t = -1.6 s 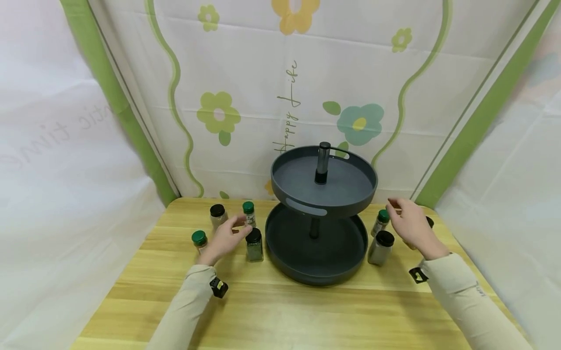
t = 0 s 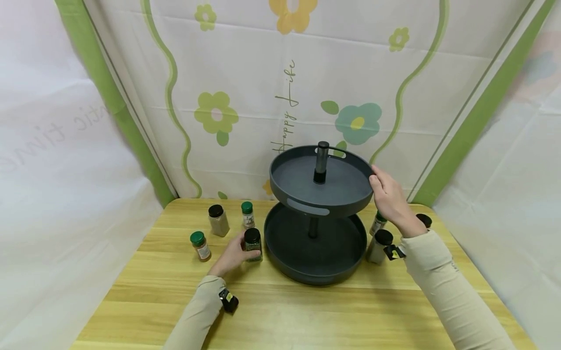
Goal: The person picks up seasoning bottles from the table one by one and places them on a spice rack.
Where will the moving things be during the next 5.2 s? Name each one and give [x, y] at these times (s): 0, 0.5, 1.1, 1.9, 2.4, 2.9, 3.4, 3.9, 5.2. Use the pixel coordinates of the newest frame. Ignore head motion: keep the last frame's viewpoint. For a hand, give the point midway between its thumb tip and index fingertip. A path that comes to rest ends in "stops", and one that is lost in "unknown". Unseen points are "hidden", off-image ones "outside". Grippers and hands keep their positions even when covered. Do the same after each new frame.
black-capped jar of green herbs: [252, 244] [252, 241] [248, 225] [249, 199] [252, 178] [255, 161] [263, 151] [278, 150] [288, 159]
left hand: [258, 245] [257, 241] [253, 223] [253, 198] [254, 179] [258, 159] [268, 147] [280, 150] [292, 154]

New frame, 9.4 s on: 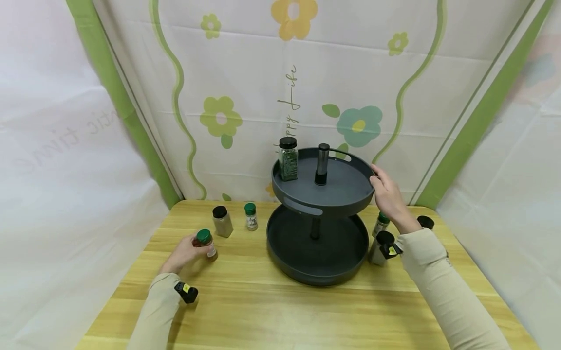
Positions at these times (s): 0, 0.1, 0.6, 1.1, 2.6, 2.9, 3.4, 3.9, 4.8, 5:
green-capped bottle of red spice: [207, 244] [208, 242] [210, 232] [220, 222] [247, 182] [251, 177] [256, 168] [262, 162] [277, 163] [279, 166]
left hand: [210, 245] [211, 243] [213, 233] [224, 222] [252, 179] [256, 172] [263, 161] [269, 157] [284, 157] [285, 159]

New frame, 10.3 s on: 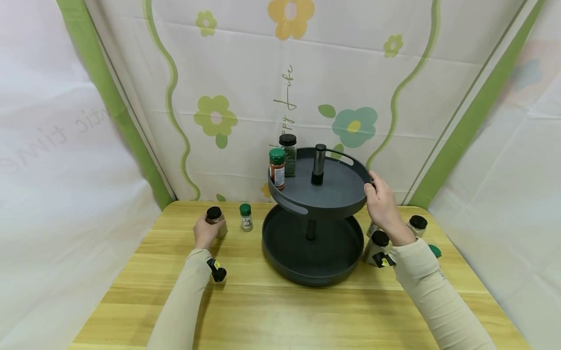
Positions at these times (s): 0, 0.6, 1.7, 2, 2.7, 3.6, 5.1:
black-capped jar of beige powder: [216, 222] [218, 219] [239, 195] [244, 190] [265, 179] [291, 168] [300, 182]
left hand: [216, 221] [217, 216] [238, 192] [245, 184] [263, 168] [289, 162] [299, 178]

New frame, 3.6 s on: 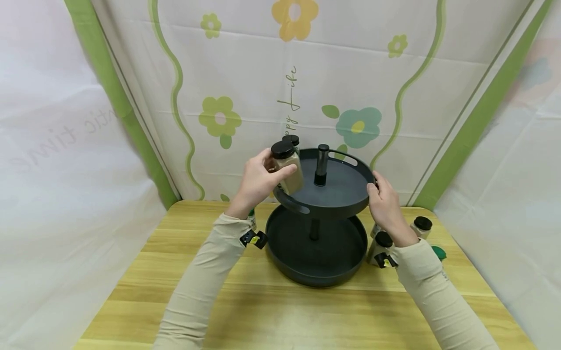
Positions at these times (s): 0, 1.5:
black-capped jar of beige powder: [288, 167] [298, 181]
left hand: [291, 162] [301, 179]

